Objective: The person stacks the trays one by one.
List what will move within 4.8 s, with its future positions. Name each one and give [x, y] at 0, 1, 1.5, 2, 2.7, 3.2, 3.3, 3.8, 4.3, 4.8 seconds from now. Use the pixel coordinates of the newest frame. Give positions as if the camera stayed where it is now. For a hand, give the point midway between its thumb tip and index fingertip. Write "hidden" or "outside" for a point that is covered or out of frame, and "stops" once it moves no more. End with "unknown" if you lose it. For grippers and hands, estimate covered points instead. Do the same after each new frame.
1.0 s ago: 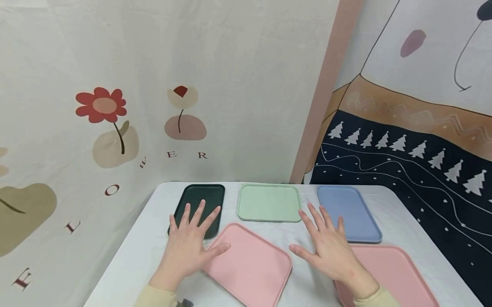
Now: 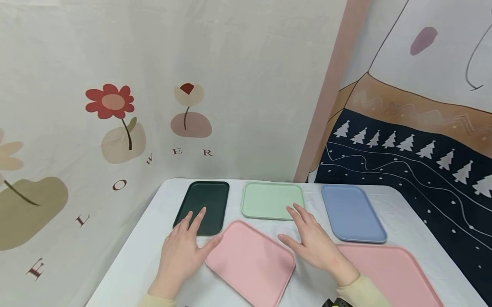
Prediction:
left hand: [205, 221] [203, 231] [202, 236] [201, 244] [200, 252] [200, 252] [201, 252] [200, 248] [204, 240] [208, 235]
right hand: [277, 221] [264, 226] [263, 230] [262, 235] [265, 242] [265, 242] [265, 242] [267, 243] [270, 242] [274, 244]

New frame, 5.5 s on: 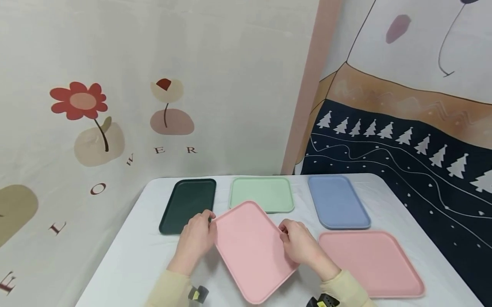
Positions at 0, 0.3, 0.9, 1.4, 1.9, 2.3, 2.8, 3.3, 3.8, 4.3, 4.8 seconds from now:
pink tray: [253, 250] [256, 246] [261, 239] [264, 237] [266, 240] [266, 243] [266, 244] [265, 247] [265, 252] [265, 256] [266, 259]
left hand: [207, 220] [210, 218] [221, 224] [225, 222] [228, 223] [230, 223] [230, 222] [231, 225] [231, 228] [232, 232] [232, 234]
right hand: [274, 235] [278, 233] [284, 231] [288, 231] [289, 237] [290, 243] [288, 248] [288, 254] [288, 258] [288, 264] [289, 266]

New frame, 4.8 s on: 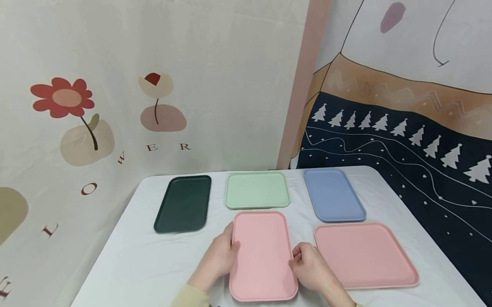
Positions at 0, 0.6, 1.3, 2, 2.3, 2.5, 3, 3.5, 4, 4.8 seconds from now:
left hand: [228, 231] [229, 233] [229, 234] [229, 236] [229, 237] [230, 237] [231, 230] [235, 225] [240, 218] [255, 209]
right hand: [286, 262] [285, 263] [285, 263] [285, 265] [285, 263] [287, 259] [292, 251] [301, 237] [319, 219] [340, 201]

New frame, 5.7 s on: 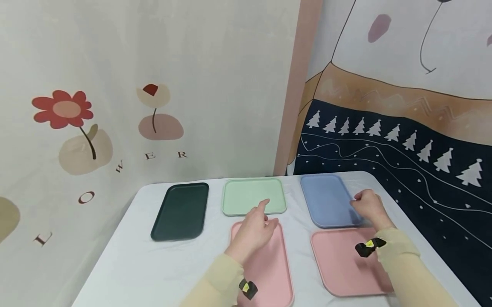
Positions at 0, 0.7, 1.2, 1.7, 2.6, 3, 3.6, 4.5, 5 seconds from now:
blue tray: [331, 200] [331, 200] [331, 201] [331, 199] [336, 197] [332, 196] [329, 194] [315, 195] [303, 198]
left hand: [266, 209] [272, 208] [278, 206] [285, 199] [298, 194] [298, 193] [297, 190] [284, 188] [272, 191]
right hand: [349, 201] [350, 202] [349, 202] [350, 200] [354, 200] [351, 198] [349, 197] [335, 195] [324, 198]

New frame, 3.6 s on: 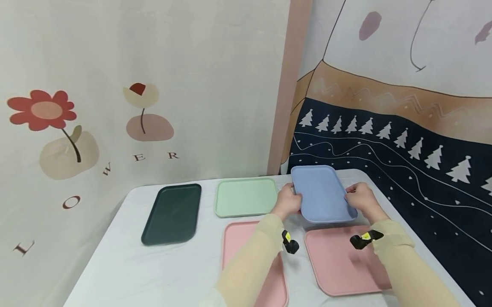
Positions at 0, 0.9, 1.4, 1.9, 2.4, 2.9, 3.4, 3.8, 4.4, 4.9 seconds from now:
blue tray: [323, 194] [309, 194] [298, 198] [286, 203] [275, 210] [265, 222] [258, 238] [254, 247] [253, 258] [252, 260]
left hand: [290, 190] [278, 188] [266, 192] [253, 196] [240, 204] [229, 216] [223, 233] [219, 242] [217, 253] [216, 255]
right hand: [342, 195] [329, 194] [318, 198] [306, 203] [294, 210] [284, 219] [278, 234] [274, 242] [272, 253] [272, 256]

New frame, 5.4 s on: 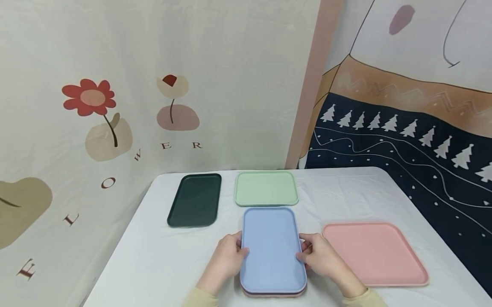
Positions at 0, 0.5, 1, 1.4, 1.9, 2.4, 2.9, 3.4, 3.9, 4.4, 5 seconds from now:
right hand: [292, 247] [291, 248] [292, 249] [292, 249] [292, 249] [293, 250] [293, 250] [293, 237] [290, 206] [283, 200] [278, 206]

